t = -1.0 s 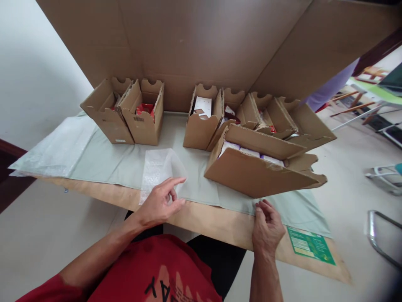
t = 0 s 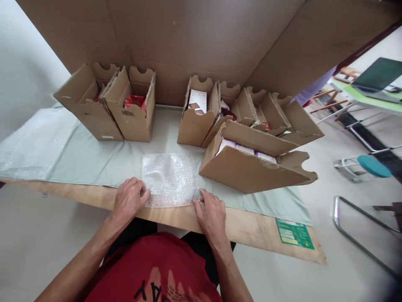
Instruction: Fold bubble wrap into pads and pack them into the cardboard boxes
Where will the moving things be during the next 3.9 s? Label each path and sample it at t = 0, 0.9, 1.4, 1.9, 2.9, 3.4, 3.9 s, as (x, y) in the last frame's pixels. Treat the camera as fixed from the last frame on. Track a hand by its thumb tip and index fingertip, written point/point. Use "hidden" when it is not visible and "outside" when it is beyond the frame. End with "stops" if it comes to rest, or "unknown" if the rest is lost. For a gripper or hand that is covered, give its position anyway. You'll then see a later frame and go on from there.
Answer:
clear bubble wrap sheet: (170, 180) (164, 182) (174, 199) (173, 205) (175, 204) (178, 198) (179, 199)
left hand: (146, 190)/(143, 194) (158, 185)/(163, 175) (137, 212)/(152, 196) (140, 214)/(149, 201) (150, 199)/(146, 203) (154, 192)/(152, 183) (157, 193)/(152, 193)
right hand: (198, 197)/(199, 191) (170, 195)/(167, 183) (204, 233)/(184, 214) (202, 227)/(193, 222) (200, 208)/(204, 196) (202, 200)/(205, 191) (213, 209)/(210, 204)

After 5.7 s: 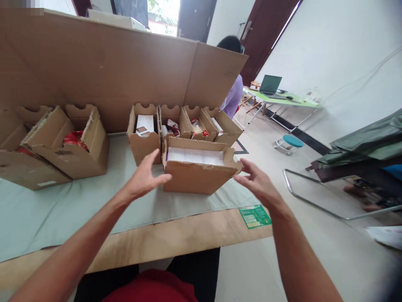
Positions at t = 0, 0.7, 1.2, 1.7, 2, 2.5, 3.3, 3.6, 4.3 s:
clear bubble wrap sheet: (195, 157) (122, 172) (124, 176) (129, 176) (134, 174) (132, 173) (109, 148) (111, 136) (112, 125)
cardboard box with purple and white cartons: (198, 169) (124, 175) (122, 184) (127, 184) (131, 183) (128, 176) (109, 153) (112, 145) (110, 134)
left hand: (172, 172)/(162, 147) (95, 202)/(76, 173) (83, 181)/(89, 159) (90, 178)/(85, 160) (99, 169)/(88, 156) (104, 171)/(96, 157) (107, 188)/(98, 172) (106, 170)/(110, 170) (121, 168)/(104, 158)
right hand: (232, 170)/(232, 159) (146, 197)/(158, 176) (140, 239)/(151, 208) (142, 212)/(152, 191) (143, 215)/(154, 198) (144, 215)/(154, 203) (130, 178)/(133, 171) (140, 177)/(137, 171) (142, 166)/(139, 158)

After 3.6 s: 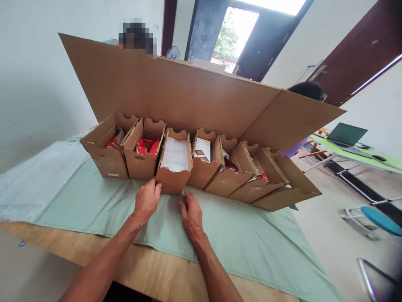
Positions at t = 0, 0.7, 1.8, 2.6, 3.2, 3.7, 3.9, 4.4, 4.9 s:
clear bubble wrap sheet: (175, 155) (177, 145) stops
cardboard box with purple and white cartons: (175, 164) (175, 155) stops
cardboard box with red snack packets: (144, 149) (144, 149) (144, 148) (186, 218) (218, 209) (241, 202) stops
clear bubble wrap sheet: hidden hidden hidden hidden hidden hidden hidden (35, 175) (39, 193)
left hand: (158, 183)/(159, 183) (169, 184)/(158, 169) unknown
right hand: (182, 201)/(181, 192) (193, 193)/(191, 183) (150, 161)/(149, 149) (252, 253)/(251, 228) (243, 250)/(244, 235) (251, 250)/(250, 239) (242, 249)/(240, 241) unknown

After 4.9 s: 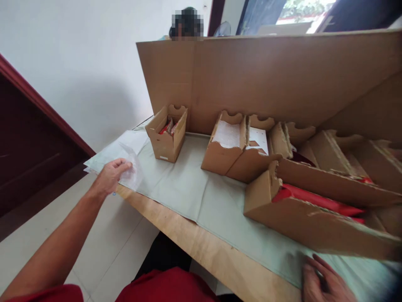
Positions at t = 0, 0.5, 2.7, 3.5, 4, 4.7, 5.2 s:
clear bubble wrap sheet: (126, 164) (218, 214) (219, 237) (219, 237) (213, 241) (226, 244) (228, 245)
left hand: (132, 163)/(129, 167) (230, 247)/(219, 239) unknown

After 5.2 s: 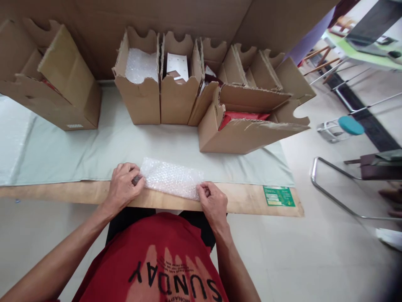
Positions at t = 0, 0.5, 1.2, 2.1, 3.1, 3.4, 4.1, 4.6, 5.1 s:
clear bubble wrap sheet: (171, 179) (172, 179) (178, 175) (169, 161) (164, 176) (179, 181) (350, 74) (234, 120) (229, 120)
left hand: (141, 176)/(140, 179) (144, 174)/(140, 172) (158, 189)/(177, 179) (162, 173)/(162, 159) (155, 175)/(153, 162) (170, 185)/(174, 182) (236, 135)/(253, 111) (234, 147)/(245, 145) (230, 143)/(242, 137)
right hand: (199, 184)/(198, 189) (197, 177)/(200, 171) (190, 194)/(188, 182) (180, 182)/(173, 174) (172, 172)/(170, 170) (183, 183)/(183, 179) (350, 78)/(346, 85) (232, 118)/(229, 117) (226, 121)/(226, 117)

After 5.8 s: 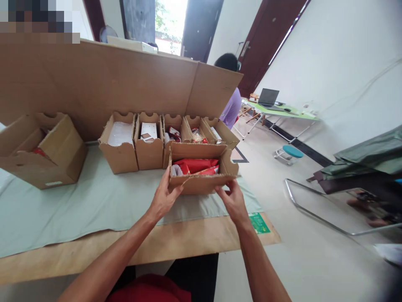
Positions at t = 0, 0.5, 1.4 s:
cardboard box with red snack packets: (200, 169) (175, 175) (57, 185)
clear bubble wrap sheet: (177, 170) (141, 182) (53, 203)
left hand: (182, 185)/(175, 168) (138, 200)/(139, 185) (87, 234)/(53, 223)
right hand: (214, 184)/(219, 178) (193, 195)/(198, 189) (78, 180)/(84, 161)

